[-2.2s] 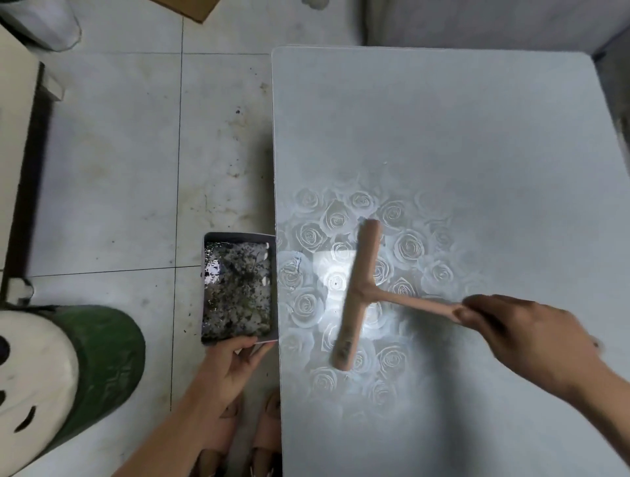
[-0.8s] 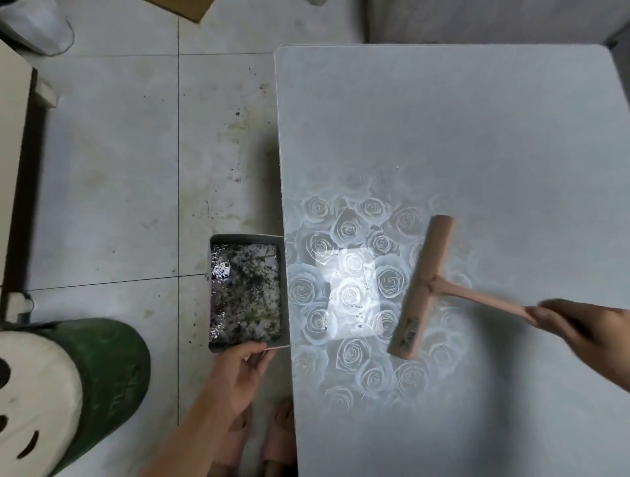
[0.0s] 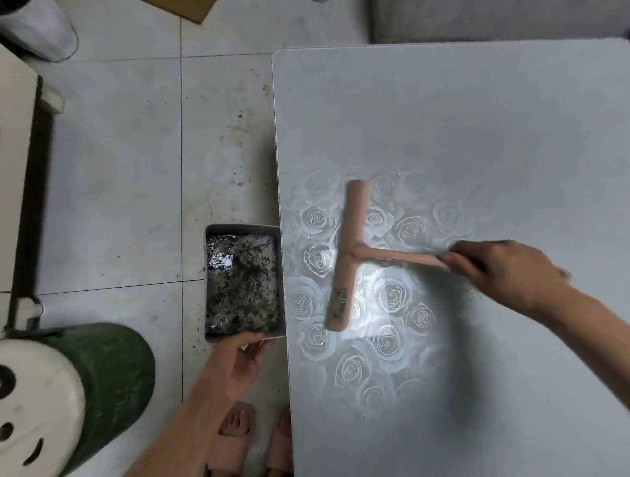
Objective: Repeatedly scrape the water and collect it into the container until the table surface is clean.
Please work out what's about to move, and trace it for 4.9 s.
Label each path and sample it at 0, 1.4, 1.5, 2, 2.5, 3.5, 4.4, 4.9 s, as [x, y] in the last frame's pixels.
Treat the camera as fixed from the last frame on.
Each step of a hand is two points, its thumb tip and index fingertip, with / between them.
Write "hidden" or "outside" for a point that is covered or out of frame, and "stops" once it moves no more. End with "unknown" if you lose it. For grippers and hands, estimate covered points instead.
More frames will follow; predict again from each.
pink squeegee: [369, 254] [318, 285] [307, 283] [306, 269] [476, 358] [305, 203] [467, 240] [287, 148]
lilac rectangular container with debris: [245, 282] [248, 293] [247, 293] [247, 295] [244, 295] [236, 241] [243, 242] [243, 234]
left hand: [263, 336]/[260, 317] [261, 354]/[261, 337] [262, 354]/[260, 337] [262, 355]/[263, 341] [256, 353]/[256, 339] [253, 280]/[261, 271] [252, 271]/[252, 255] [255, 260]/[256, 246]
right hand: [444, 254]/[447, 262] [382, 312]/[393, 320] [366, 302]/[383, 311] [362, 295]/[382, 309] [555, 434]/[572, 450] [359, 211]/[368, 218] [558, 277]/[534, 263] [343, 167]/[333, 153]

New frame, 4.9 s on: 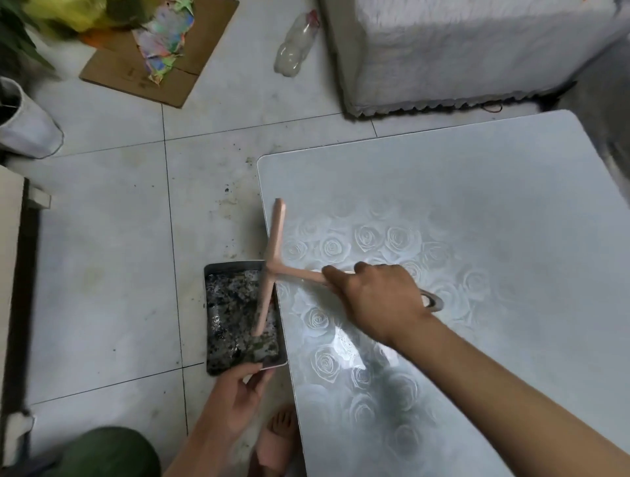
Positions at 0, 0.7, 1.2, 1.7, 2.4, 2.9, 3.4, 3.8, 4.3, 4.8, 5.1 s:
pink squeegee: [285, 270] [288, 373] outside hidden hidden hidden hidden outside [416, 413] [325, 166] [328, 173]
lilac rectangular container with debris: [244, 317] [210, 333] outside outside outside outside outside hidden hidden hidden hidden
left hand: [263, 369]/[262, 355] [189, 447]/[191, 425] outside outside outside unknown
right hand: [341, 283]/[329, 268] [371, 467]/[356, 416] outside unknown

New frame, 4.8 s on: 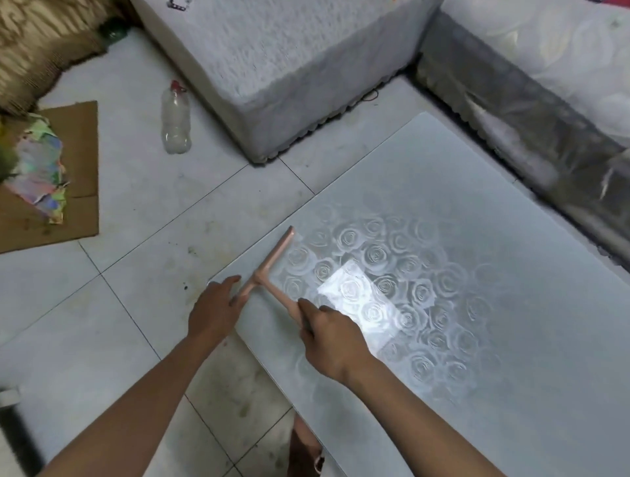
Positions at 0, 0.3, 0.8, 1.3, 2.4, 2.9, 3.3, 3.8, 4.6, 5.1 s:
pink squeegee: [267, 283] [271, 281] [338, 313] [374, 318] [274, 295] [291, 327] [231, 300] [240, 303] [336, 339] [339, 357]
left hand: [244, 294]/[237, 277] [251, 298]/[256, 281] [317, 331]/[322, 315] [353, 337]/[357, 323] [265, 305]/[268, 298] [207, 305]/[204, 278] [195, 299]/[207, 277] [198, 302]/[203, 270] [220, 316]/[225, 286] [225, 316]/[223, 283]
right hand: [305, 323]/[300, 304] [313, 321]/[305, 293] [378, 377]/[369, 341] [422, 376]/[412, 340] [301, 329]/[284, 296] [333, 359]/[301, 316] [275, 313]/[256, 298] [290, 324]/[268, 299] [374, 366]/[364, 339] [381, 400]/[367, 367]

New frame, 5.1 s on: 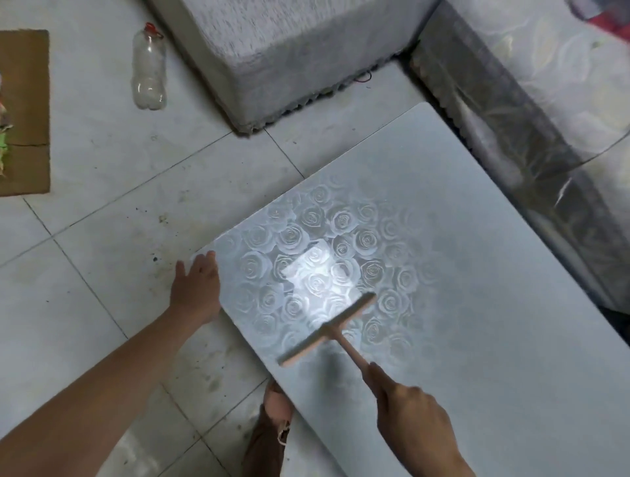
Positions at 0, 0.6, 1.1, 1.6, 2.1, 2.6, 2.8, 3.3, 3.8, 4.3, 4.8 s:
pink squeegee: [338, 336] [327, 338] [377, 376] [367, 384] [348, 377] [421, 437] [416, 449] [387, 428] [283, 331] [317, 365] [258, 292]
left hand: [214, 291]/[212, 257] [302, 346]/[302, 322] [341, 378]/[350, 357] [349, 384]/[342, 372] [322, 379]/[316, 362] [397, 453]/[402, 431] [390, 443]/[392, 426] [359, 437]/[364, 418] [240, 373]/[244, 350] [212, 351]/[208, 325] [187, 323]/[182, 297]
right hand: [378, 377]/[365, 346] [375, 392]/[361, 363] [436, 447]/[419, 411] [422, 457]/[409, 423] [403, 444]/[387, 408] outside outside outside/[442, 476] [321, 366]/[312, 349] [358, 387]/[311, 343] [290, 312]/[252, 278]

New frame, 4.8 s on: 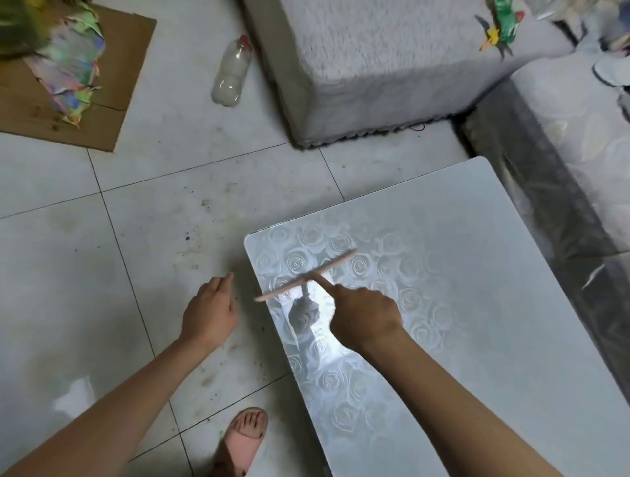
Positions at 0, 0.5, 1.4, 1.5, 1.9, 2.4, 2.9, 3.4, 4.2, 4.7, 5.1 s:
pink squeegee: [316, 277] [317, 239] [352, 302] [364, 329] [348, 290] [415, 394] outside outside [627, 429] [573, 311] [551, 343]
left hand: [226, 296]/[226, 269] [235, 289]/[237, 266] [237, 298]/[245, 266] [248, 301]/[257, 268] [271, 326]/[273, 286] [317, 372]/[327, 331] [344, 439]/[348, 411] [377, 450]/[379, 417] [452, 347]/[454, 325] [445, 269]/[458, 250] [441, 285]/[454, 235]
right hand: [343, 304]/[312, 264] [346, 268]/[322, 223] [377, 361]/[375, 318] [386, 382]/[385, 338] [371, 342]/[363, 323] [444, 463]/[438, 423] outside outside outside/[619, 459] [593, 329]/[571, 326] [558, 382]/[548, 364]

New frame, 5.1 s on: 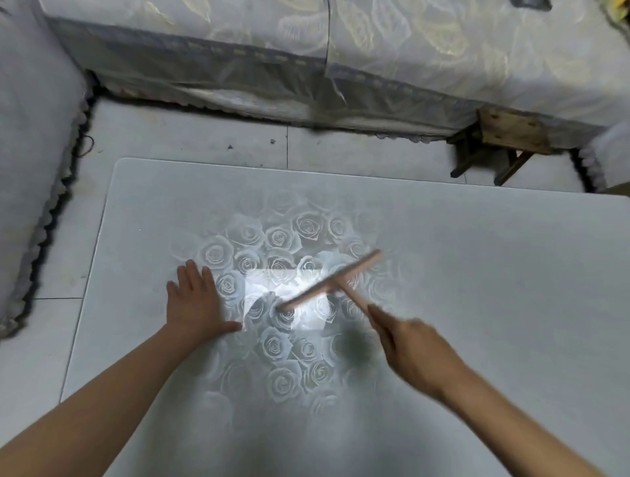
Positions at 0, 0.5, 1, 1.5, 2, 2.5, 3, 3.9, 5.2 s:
pink squeegee: [344, 285] [269, 186] [340, 282] [439, 372] outside outside outside outside [556, 469]
left hand: [246, 322]/[201, 265] [246, 323]/[200, 265] [245, 319]/[199, 262] [276, 316]/[259, 276] [413, 469]/[400, 421] outside [563, 474]/[540, 435] outside/[518, 449] outside
right hand: [376, 323]/[361, 302] [293, 208]/[274, 186] [370, 312]/[350, 275] [481, 451]/[471, 401] outside outside outside outside outside/[574, 460]

